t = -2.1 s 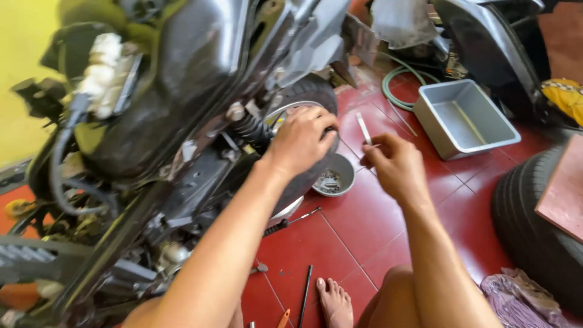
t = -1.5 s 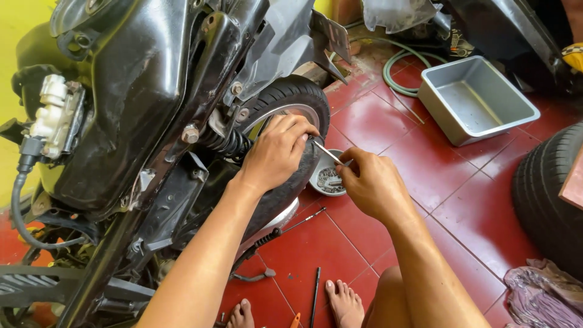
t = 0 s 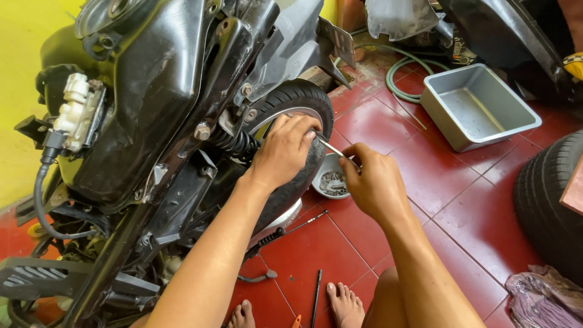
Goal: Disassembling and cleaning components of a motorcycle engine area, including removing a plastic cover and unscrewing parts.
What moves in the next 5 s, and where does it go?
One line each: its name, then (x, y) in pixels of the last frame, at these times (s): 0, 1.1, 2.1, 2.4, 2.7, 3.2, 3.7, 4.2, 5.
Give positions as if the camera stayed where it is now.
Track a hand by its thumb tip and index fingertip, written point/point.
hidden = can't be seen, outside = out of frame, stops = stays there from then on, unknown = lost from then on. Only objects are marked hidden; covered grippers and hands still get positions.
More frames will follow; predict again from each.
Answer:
small metal pliers: (338, 153) (332, 154) (326, 152) (329, 152) (338, 160) (344, 163) (335, 158) (331, 153) (326, 149)
left hand: (309, 133)/(320, 129) (304, 135)/(316, 135) (302, 138)/(317, 135) (313, 147)/(321, 139) (320, 147)/(324, 142) (319, 145)/(323, 142) (312, 139)/(318, 131) (306, 139)/(314, 138) (306, 138)/(316, 136)
right hand: (342, 162)/(344, 156) (334, 164)/(338, 157) (330, 158)/(327, 161) (332, 160)/(338, 159) (333, 171)/(343, 158) (357, 178)/(360, 180) (348, 169)/(355, 183) (335, 166)/(346, 168) (334, 156)/(327, 167)

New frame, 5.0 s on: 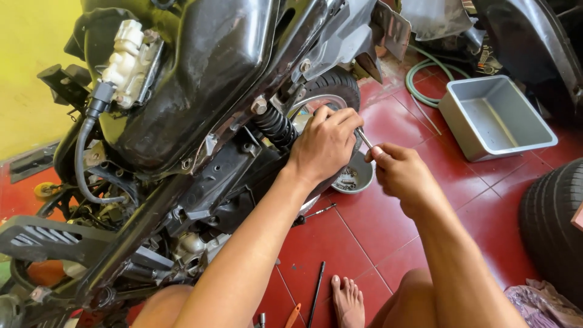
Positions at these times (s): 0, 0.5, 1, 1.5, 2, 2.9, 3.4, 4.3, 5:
small metal pliers: (367, 142) (367, 137) (368, 142) (363, 135) (364, 133) (361, 133) (368, 139) (372, 164) (386, 144)
left hand: (350, 129)/(359, 127) (350, 129)/(358, 126) (349, 128)/(363, 117) (348, 122)/(353, 114) (348, 122)/(343, 114) (348, 122)/(343, 113) (349, 123)/(345, 112) (353, 126)/(361, 128) (361, 124)/(356, 112)
right hand: (375, 150)/(365, 160) (374, 145)/(384, 157) (367, 151)/(377, 151) (368, 141)/(362, 155) (369, 142)/(378, 150) (366, 136)/(367, 146) (368, 144)/(371, 139) (381, 175)/(376, 169) (389, 160)/(387, 152)

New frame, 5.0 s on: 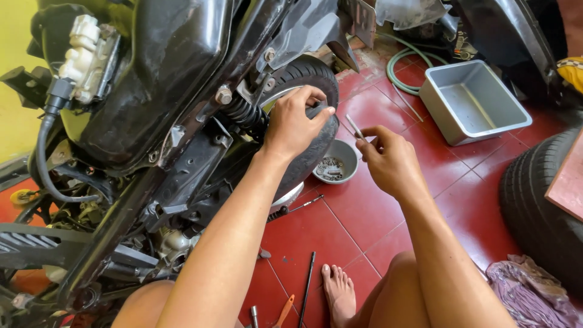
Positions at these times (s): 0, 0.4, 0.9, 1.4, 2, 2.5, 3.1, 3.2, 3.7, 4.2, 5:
small metal pliers: (356, 129) (346, 130) (341, 129) (339, 131) (340, 125) (340, 126) (339, 127) (339, 126) (339, 124) (339, 126) (353, 119)
left hand: (331, 111)/(325, 99) (304, 99)/(312, 92) (305, 105)/(318, 96) (313, 105)/(318, 100) stops
right hand: (360, 144)/(359, 136) (349, 147)/(343, 136) (348, 141)/(346, 138) (346, 145)/(337, 145) (349, 135)/(350, 143) (351, 135)/(355, 141) (344, 134)/(352, 141) (346, 133)/(353, 137) (343, 133)/(354, 132) (334, 132)/(342, 122) (337, 128)/(341, 123)

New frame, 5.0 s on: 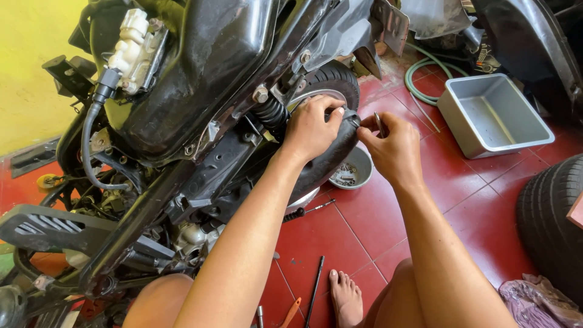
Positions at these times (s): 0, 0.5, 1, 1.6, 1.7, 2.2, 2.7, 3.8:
right hand: (362, 133)/(366, 128) (359, 127)/(362, 123) (358, 124)/(361, 121) (359, 125)/(358, 131) (359, 124)/(358, 128) (361, 122)/(362, 122) (356, 120)/(360, 120) (359, 124)/(361, 119)

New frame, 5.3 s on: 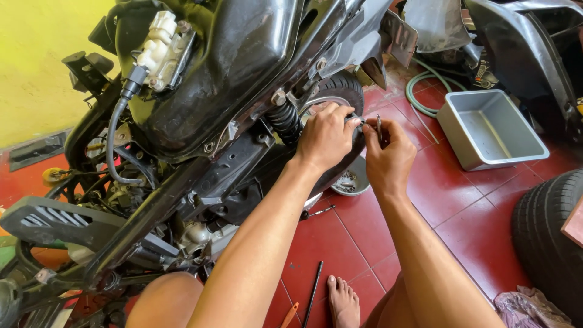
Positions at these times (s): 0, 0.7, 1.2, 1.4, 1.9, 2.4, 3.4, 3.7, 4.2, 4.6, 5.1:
small metal pliers: (379, 128) (380, 129) (383, 129) (379, 132) (375, 131) (383, 142) (380, 144) (380, 145) (377, 143) (375, 137) (376, 135)
left hand: (355, 120)/(352, 111) (355, 121)/(351, 111) (354, 121)/(351, 111) (354, 121)/(352, 110) (355, 121)/(353, 109) (357, 126)/(358, 110) (360, 119)/(366, 117) (359, 121)/(366, 124) (359, 121)/(365, 125) (359, 122)/(364, 123) (365, 133)/(368, 128)
right hand: (366, 127)/(370, 121) (369, 120)/(371, 125) (363, 130)/(368, 128) (367, 126)/(368, 127) (365, 123)/(370, 130) (379, 148)/(379, 141) (387, 155)/(382, 140) (386, 156)/(381, 142) (383, 155)/(383, 148) (384, 143)/(384, 145) (386, 137)/(386, 141)

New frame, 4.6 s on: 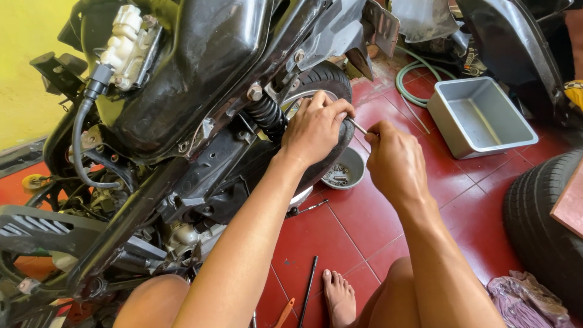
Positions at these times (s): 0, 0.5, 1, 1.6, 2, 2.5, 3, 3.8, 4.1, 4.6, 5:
left hand: (343, 114)/(350, 115) (351, 126)/(354, 120) (351, 124)/(353, 119) (352, 127)/(356, 111) (352, 126)/(356, 116) (350, 131)/(336, 106) (351, 128)/(336, 111) (352, 130)/(338, 104) stops
right hand: (370, 135)/(371, 137) (372, 129)/(372, 133) (378, 134)/(375, 145) (367, 135)/(365, 147) (380, 149)/(379, 140) (372, 145)/(376, 145) (363, 147)/(369, 136) (375, 142)/(371, 133) (365, 145)/(364, 139) (364, 139)/(369, 136) (360, 129)/(355, 136)

